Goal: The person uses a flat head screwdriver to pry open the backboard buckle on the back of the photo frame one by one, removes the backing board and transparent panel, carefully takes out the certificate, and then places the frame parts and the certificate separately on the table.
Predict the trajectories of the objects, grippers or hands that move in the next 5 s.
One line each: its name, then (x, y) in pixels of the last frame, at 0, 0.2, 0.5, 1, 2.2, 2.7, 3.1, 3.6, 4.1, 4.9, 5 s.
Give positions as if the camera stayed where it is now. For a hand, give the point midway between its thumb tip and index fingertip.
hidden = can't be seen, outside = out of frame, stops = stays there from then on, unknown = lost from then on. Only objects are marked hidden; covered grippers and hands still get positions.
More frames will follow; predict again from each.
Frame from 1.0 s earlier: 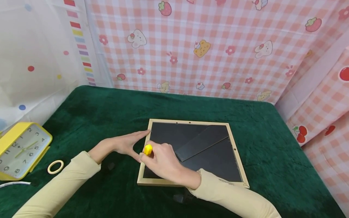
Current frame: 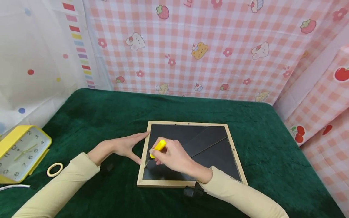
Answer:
yellow-handled screwdriver: (156, 151) (159, 150) (172, 142) (211, 139) (266, 155) (266, 160) (269, 163) (275, 160) stops
right hand: (152, 151) (156, 148) (171, 140) (208, 134) (267, 152) (269, 157) (270, 160) (263, 153) (239, 164) (232, 161) (231, 162)

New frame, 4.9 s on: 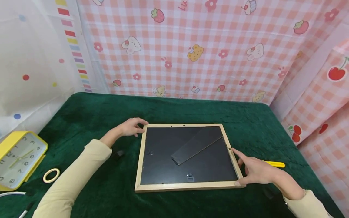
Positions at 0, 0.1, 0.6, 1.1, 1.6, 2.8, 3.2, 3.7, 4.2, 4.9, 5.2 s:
wooden photo frame: (187, 155) (187, 155) (189, 152) (183, 153) (183, 153) (182, 152) (183, 152) (183, 152) (179, 153) (176, 161) (179, 157)
black backing board with stand: (187, 154) (187, 154) (189, 151) (183, 152) (183, 153) (182, 152) (183, 152) (183, 151) (179, 153) (176, 160) (179, 156)
left hand: (148, 126) (147, 126) (147, 128) (135, 142) (153, 130) (149, 132) (155, 112) (155, 113) (134, 128) (127, 150) (129, 158)
right hand: (230, 162) (229, 163) (233, 155) (228, 143) (227, 155) (210, 134) (221, 160) (219, 169) (228, 157) (220, 143) (217, 135)

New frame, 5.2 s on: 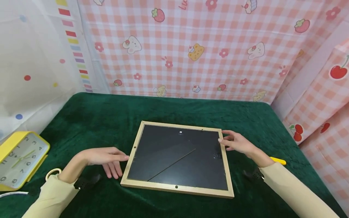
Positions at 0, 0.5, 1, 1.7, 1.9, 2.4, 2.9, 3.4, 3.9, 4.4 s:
left hand: (130, 157) (136, 146) (139, 136) (140, 134) (140, 134) (141, 134) (140, 133) (140, 133) (141, 128) (143, 126)
right hand: (218, 134) (217, 134) (204, 134) (181, 149) stops

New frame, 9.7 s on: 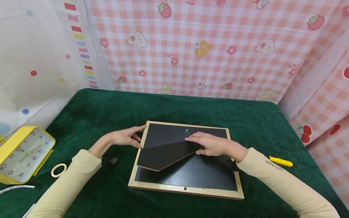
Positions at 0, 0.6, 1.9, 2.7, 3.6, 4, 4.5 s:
black backing board with stand: (187, 155) (188, 153) (197, 148) (207, 152) (207, 152) (206, 152) (219, 149)
right hand: (189, 144) (191, 143) (199, 139) (209, 142) (238, 128) (238, 130) (254, 132)

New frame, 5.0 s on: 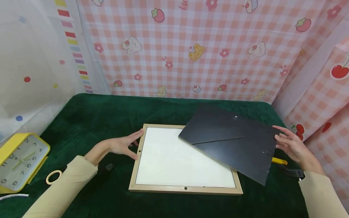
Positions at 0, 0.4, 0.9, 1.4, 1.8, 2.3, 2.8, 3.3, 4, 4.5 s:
black backing board with stand: (232, 139) (247, 129) (255, 124) (254, 122) (253, 123) stops
right hand: (268, 130) (287, 132) (293, 135) (287, 137) (284, 140) (279, 141) unknown

